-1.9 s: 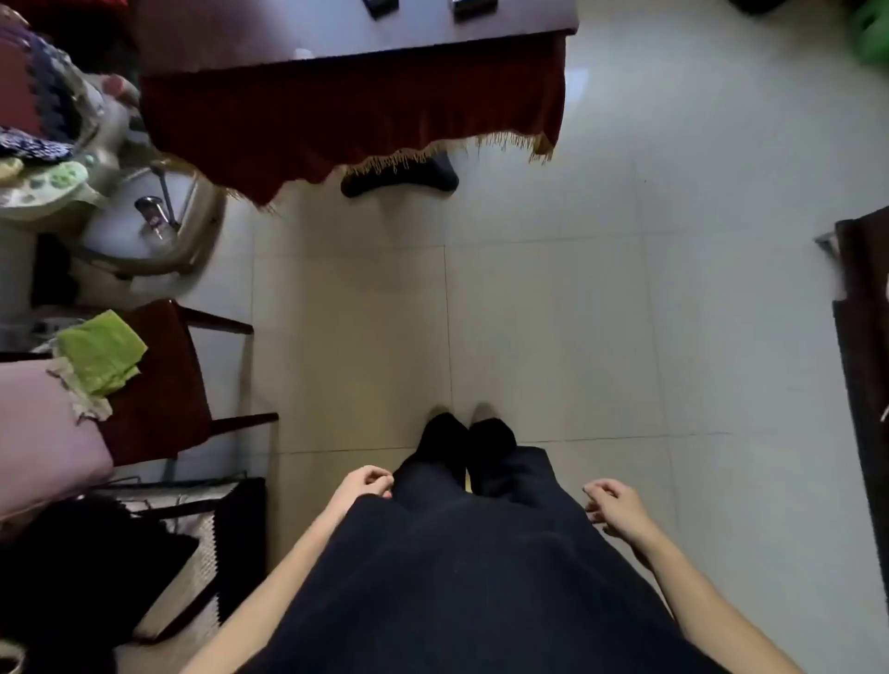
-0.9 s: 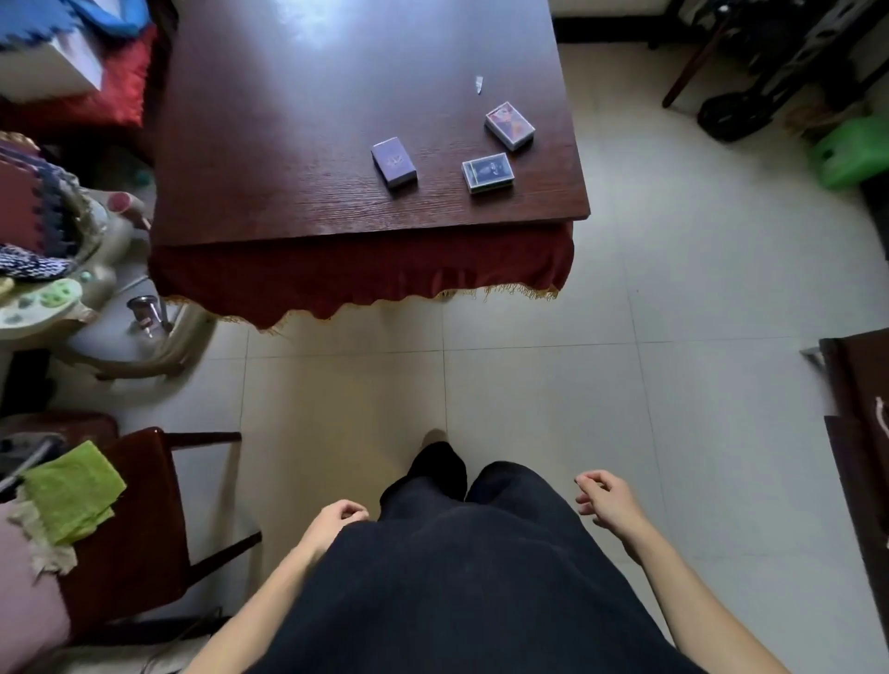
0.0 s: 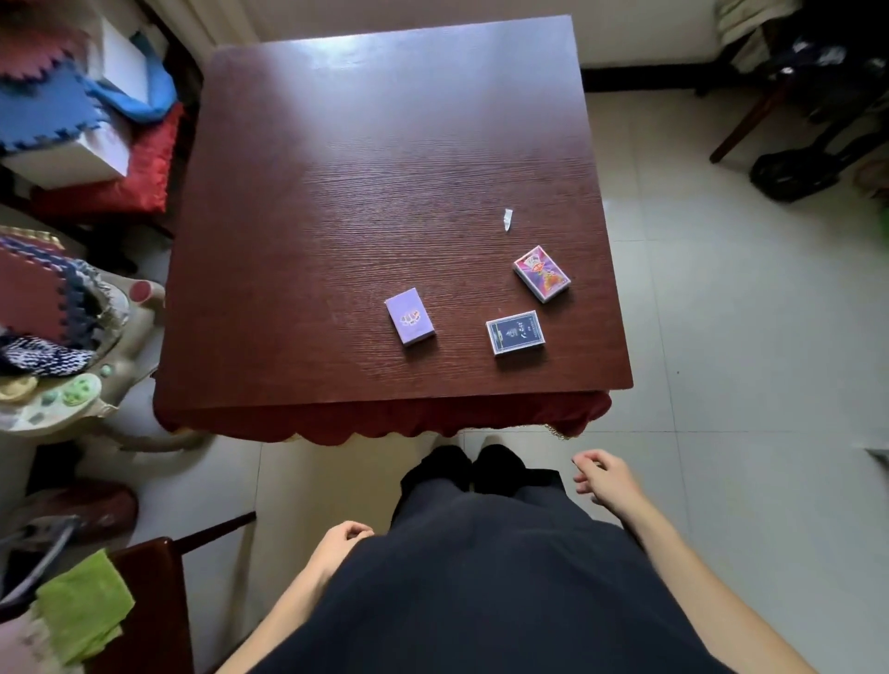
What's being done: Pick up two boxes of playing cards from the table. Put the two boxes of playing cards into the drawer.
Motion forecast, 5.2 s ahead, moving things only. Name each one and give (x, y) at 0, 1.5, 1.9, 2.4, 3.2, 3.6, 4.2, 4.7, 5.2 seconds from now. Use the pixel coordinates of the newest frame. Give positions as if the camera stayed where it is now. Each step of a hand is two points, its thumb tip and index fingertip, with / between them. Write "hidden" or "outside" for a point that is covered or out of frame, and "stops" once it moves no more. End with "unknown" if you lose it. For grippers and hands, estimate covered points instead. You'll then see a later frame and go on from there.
purple playing card box: (410, 317) (417, 347) (423, 398) (538, 424) (883, 613) outside outside outside outside
dark blue playing card box: (515, 332) (528, 346) (571, 418) (671, 570) outside outside outside outside outside
left hand: (368, 543)/(372, 544) (427, 333)/(411, 329) (436, 389)/(428, 381) (563, 434)/(559, 419) outside outside outside outside outside
right hand: (578, 465)/(574, 470) (515, 331)/(534, 332) (574, 398)/(566, 403) (711, 574)/(672, 564) outside outside outside outside outside

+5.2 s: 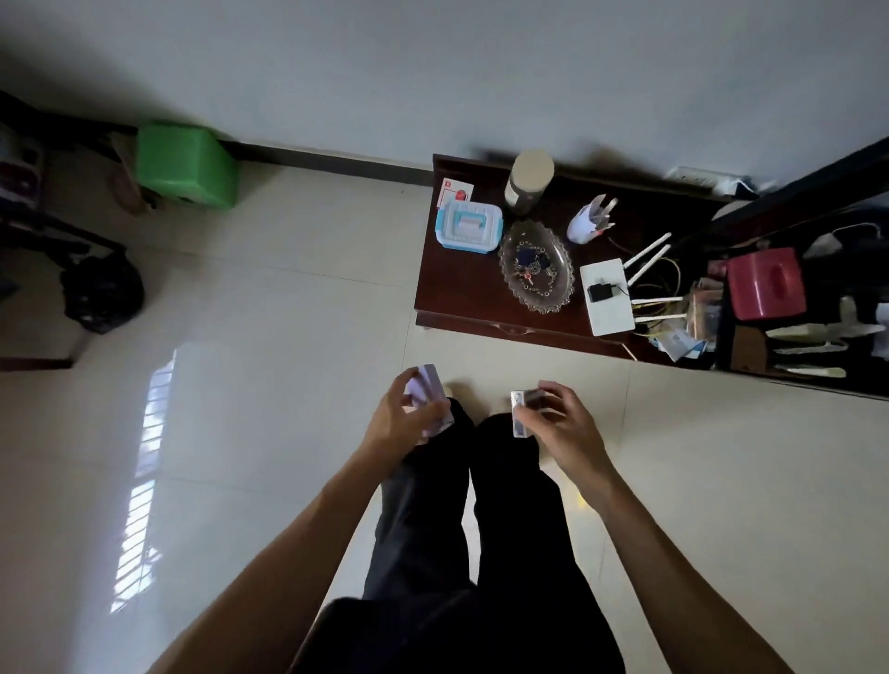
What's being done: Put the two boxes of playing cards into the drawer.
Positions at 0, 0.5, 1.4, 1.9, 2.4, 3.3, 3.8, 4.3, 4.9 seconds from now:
purple playing card box: (429, 397) (443, 300) (446, 280) stops
dark blue playing card box: (526, 413) (483, 306) (476, 289) stops
dark wooden drawer: (507, 329) hidden hidden hidden (497, 335) (510, 343) (505, 359) (500, 382) (502, 389)
left hand: (450, 402)/(432, 372) (454, 312)/(440, 284) (458, 288)/(438, 261) (471, 337)/(472, 338) (481, 325)/(483, 320) (475, 329)/(470, 329) (472, 349)/(469, 351) (467, 381)/(468, 384) (458, 391)/(458, 403)
right hand: (517, 410)/(531, 388) (477, 324)/(487, 313) (478, 304)/(480, 291) (511, 359)/(515, 351) (513, 351)/(515, 333) (560, 344)/(552, 354) (557, 364)/(549, 375) (552, 397)/(545, 407) (530, 402)/(534, 419)

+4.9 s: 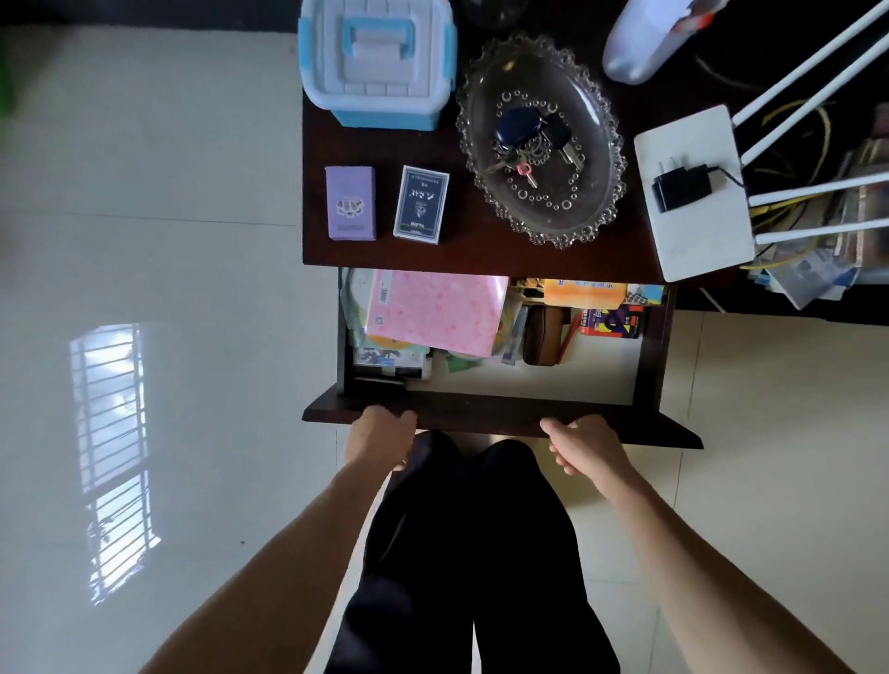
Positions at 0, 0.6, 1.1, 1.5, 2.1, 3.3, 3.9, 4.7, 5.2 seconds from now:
purple playing card box: (350, 203) (357, 194) (361, 246) (433, 380) (503, 373) (531, 385) (588, 385) (608, 383) (627, 398)
dark blue playing card box: (421, 204) (409, 203) (423, 238) (547, 363) (605, 349) (620, 356) stops
left hand: (405, 416)/(406, 439) (381, 215)/(335, 157) (382, 274)/(347, 213) (455, 408)/(413, 345) (513, 397)/(492, 361) (536, 421)/(523, 373) (485, 427)/(475, 408) (487, 430)/(478, 411) (447, 522)/(443, 510)
right hand: (546, 423)/(556, 457) (415, 233)/(399, 175) (417, 266)/(439, 219) (518, 376)/(555, 369) (579, 352)/(616, 353) (515, 393)/(543, 354) (565, 390)/(606, 374) (589, 383)/(620, 384) (639, 469)/(644, 471)

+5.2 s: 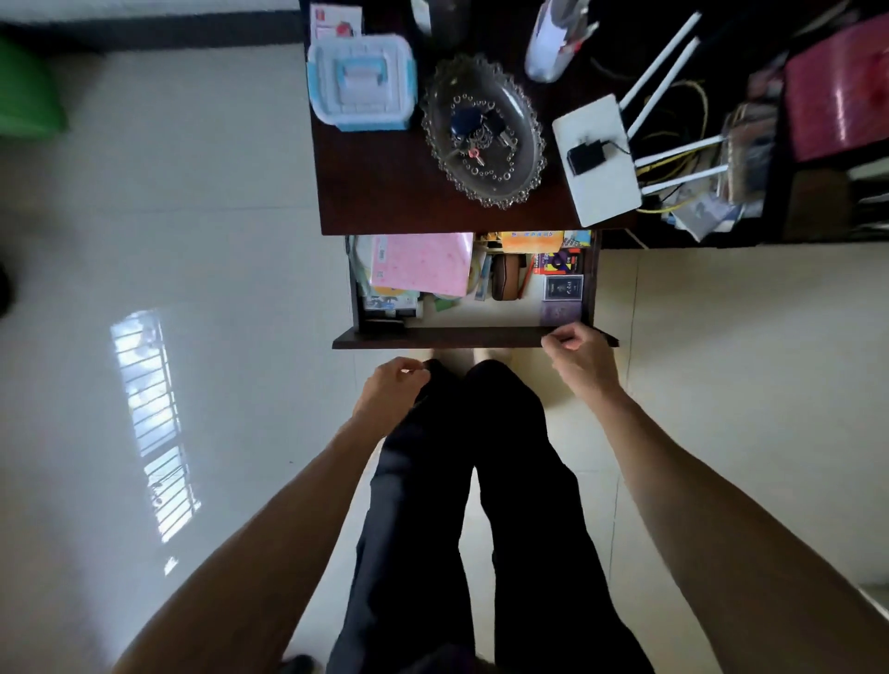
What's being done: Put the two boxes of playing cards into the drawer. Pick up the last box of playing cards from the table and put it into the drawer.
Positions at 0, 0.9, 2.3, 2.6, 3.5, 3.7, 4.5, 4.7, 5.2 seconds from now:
left hand: (427, 374)/(426, 374) outside outside outside unknown
right hand: (543, 342)/(546, 344) outside outside outside outside outside outside outside outside

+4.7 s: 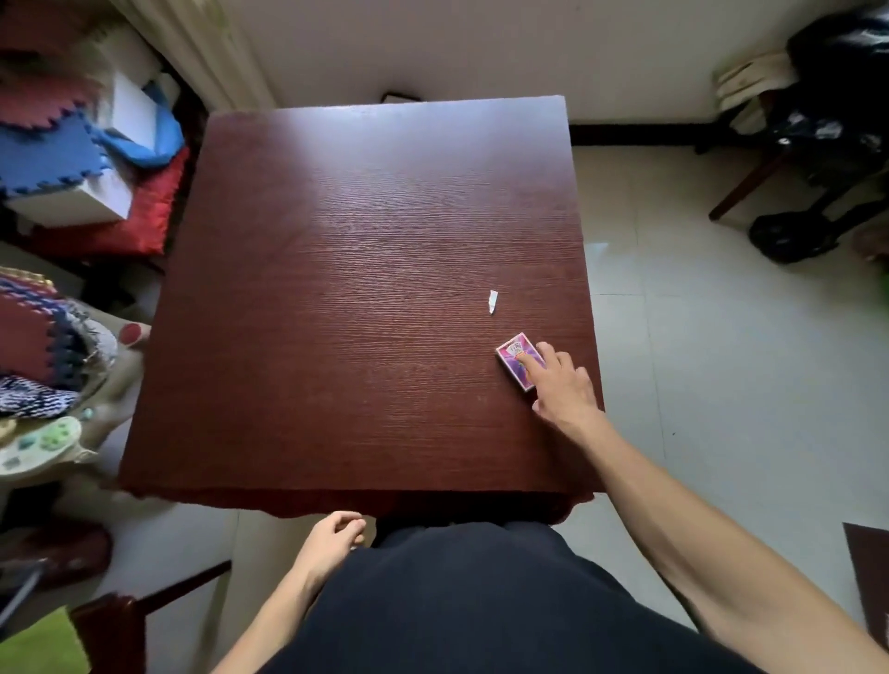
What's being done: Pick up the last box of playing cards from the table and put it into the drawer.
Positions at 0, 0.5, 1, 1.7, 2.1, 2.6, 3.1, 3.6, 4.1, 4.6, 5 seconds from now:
colorful red playing card box: (522, 360) (511, 361) (541, 437) outside outside outside outside outside outside outside outside
left hand: (358, 528)/(362, 525) (346, 540)/(350, 537) (343, 522)/(345, 524) (511, 560)/(511, 570) (670, 661)/(667, 664) (746, 656)/(739, 660) outside outside outside outside outside
right hand: (541, 405)/(523, 360) (527, 377)/(495, 339) (516, 453)/(553, 414) outside outside outside outside outside outside outside outside

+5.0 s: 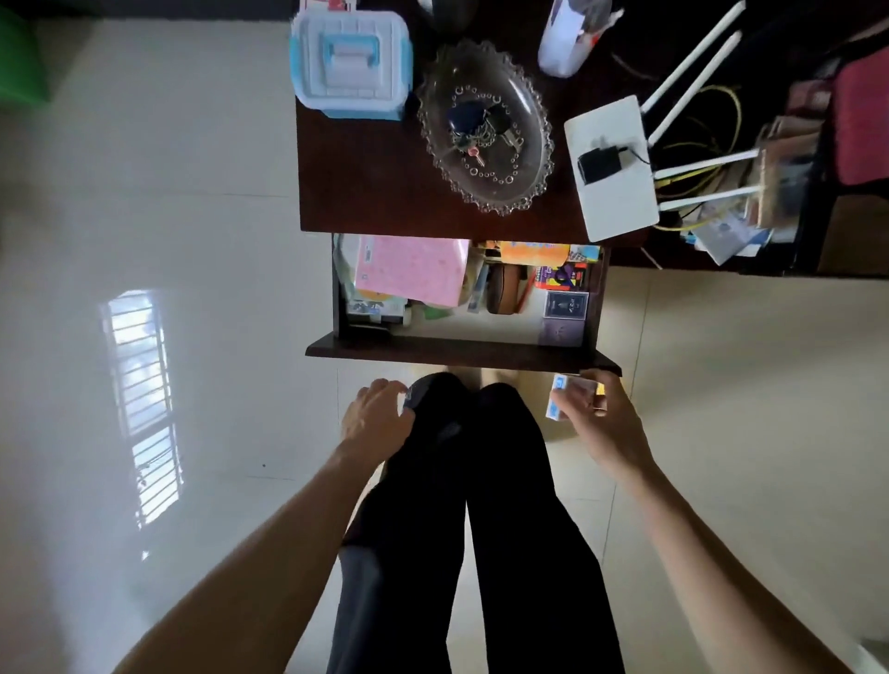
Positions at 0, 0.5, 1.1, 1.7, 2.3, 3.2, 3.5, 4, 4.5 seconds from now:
colorful red playing card box: (572, 397) (545, 341) (550, 337) stops
dark wooden drawer: (464, 324) (464, 324) (464, 324) (464, 324) (464, 324) (463, 326) (462, 326) (464, 307) (467, 279)
left hand: (406, 410)/(405, 391) (427, 387)/(426, 348) (440, 366)/(431, 351) (442, 366)/(430, 351) (425, 363)/(427, 357) (386, 360)/(391, 359) (389, 362)/(390, 361) (392, 336)/(392, 335) (393, 292)/(395, 293)
right hand: (557, 385)/(576, 377) (527, 340)/(555, 326) (534, 340)/(564, 329) (540, 338)/(568, 321) (535, 348)/(540, 349) (554, 370)/(546, 372) (553, 371)/(546, 372) (559, 345)/(551, 346) (565, 303)/(559, 300)

